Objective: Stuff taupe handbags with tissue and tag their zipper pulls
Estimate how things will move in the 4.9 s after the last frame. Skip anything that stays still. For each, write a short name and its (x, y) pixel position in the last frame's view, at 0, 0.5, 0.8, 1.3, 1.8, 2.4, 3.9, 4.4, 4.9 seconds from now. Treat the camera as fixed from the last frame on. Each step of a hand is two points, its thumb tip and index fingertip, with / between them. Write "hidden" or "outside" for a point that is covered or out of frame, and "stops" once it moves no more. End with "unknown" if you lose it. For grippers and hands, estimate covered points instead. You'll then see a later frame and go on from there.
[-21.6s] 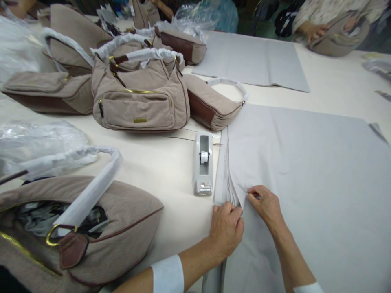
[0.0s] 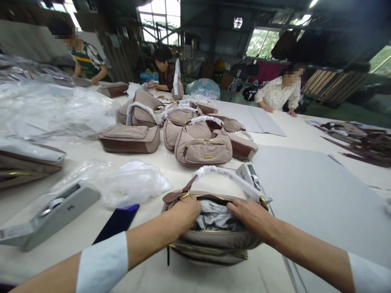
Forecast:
taupe handbag with white-wrapped handle: (214, 230) (212, 234) (208, 235) (204, 239) (207, 238) (202, 234) (203, 223) (203, 231) (201, 229)
grey tissue paper sheet: (215, 216) (214, 219) (212, 222) (210, 223) (211, 228) (210, 223) (210, 223) hidden hidden
left hand: (199, 226)/(197, 213) (187, 244)/(182, 236) (181, 238)/(180, 240) (173, 232)/(172, 235) (197, 253)/(196, 234) (229, 225)/(228, 223) (205, 216)/(200, 224) (183, 205)/(184, 207) (160, 180)/(160, 182)
right hand: (240, 216)/(234, 217) (248, 259)/(246, 237) (254, 246)/(247, 239) (249, 243)/(246, 235) (238, 271)/(226, 237) (254, 222)/(255, 207) (234, 213)/(236, 218) (232, 219)/(231, 219) (228, 212)/(227, 214)

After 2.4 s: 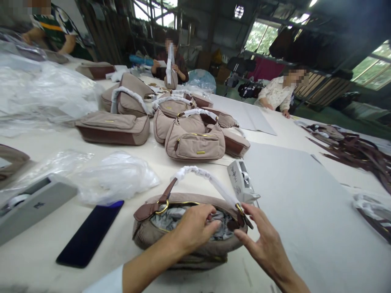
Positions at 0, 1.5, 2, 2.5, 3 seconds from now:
taupe handbag with white-wrapped handle: (189, 234) (191, 222) (191, 230) (189, 229) (208, 196)
left hand: (218, 224)/(217, 221) (194, 214)/(189, 222) (170, 203)/(172, 205) (145, 176)/(145, 178) (130, 236)/(137, 243)
right hand: (244, 221)/(245, 205) (224, 211)/(225, 217) (221, 217)/(220, 217) (218, 210)/(216, 213) (237, 241)/(221, 236)

